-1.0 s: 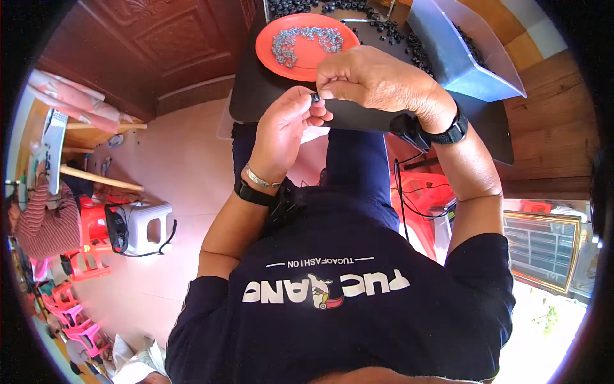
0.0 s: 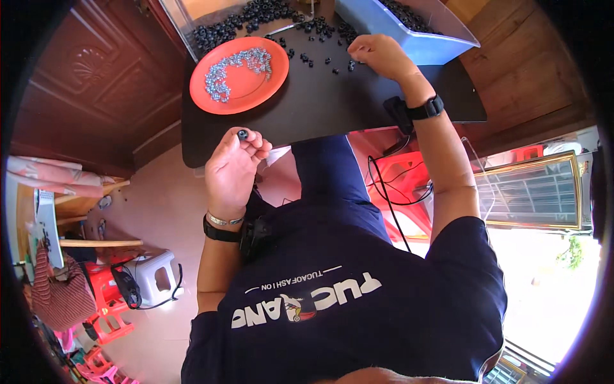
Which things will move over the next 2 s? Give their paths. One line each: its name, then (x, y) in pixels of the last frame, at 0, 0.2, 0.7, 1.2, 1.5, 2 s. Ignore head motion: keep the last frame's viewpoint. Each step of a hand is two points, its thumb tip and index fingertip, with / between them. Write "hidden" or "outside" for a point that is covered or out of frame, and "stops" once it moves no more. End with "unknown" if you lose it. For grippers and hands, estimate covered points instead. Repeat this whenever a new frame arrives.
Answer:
small black plastic cap with metal insert: (243, 134) (242, 135) (245, 134) (258, 129) stops
small black plastic cap: (336, 71) (335, 70) (313, 72) (276, 117) (271, 121) (260, 129)
left hand: (232, 138)/(247, 139) (232, 140)/(246, 139) (233, 137)/(250, 139) (242, 132)/(263, 133) (240, 134)/(262, 134) (240, 134)/(258, 137)
right hand: (352, 54)/(351, 50) (341, 70)/(340, 63) (318, 73)/(312, 72) (283, 112)/(269, 109) (277, 117)/(265, 114) (267, 125)/(260, 124)

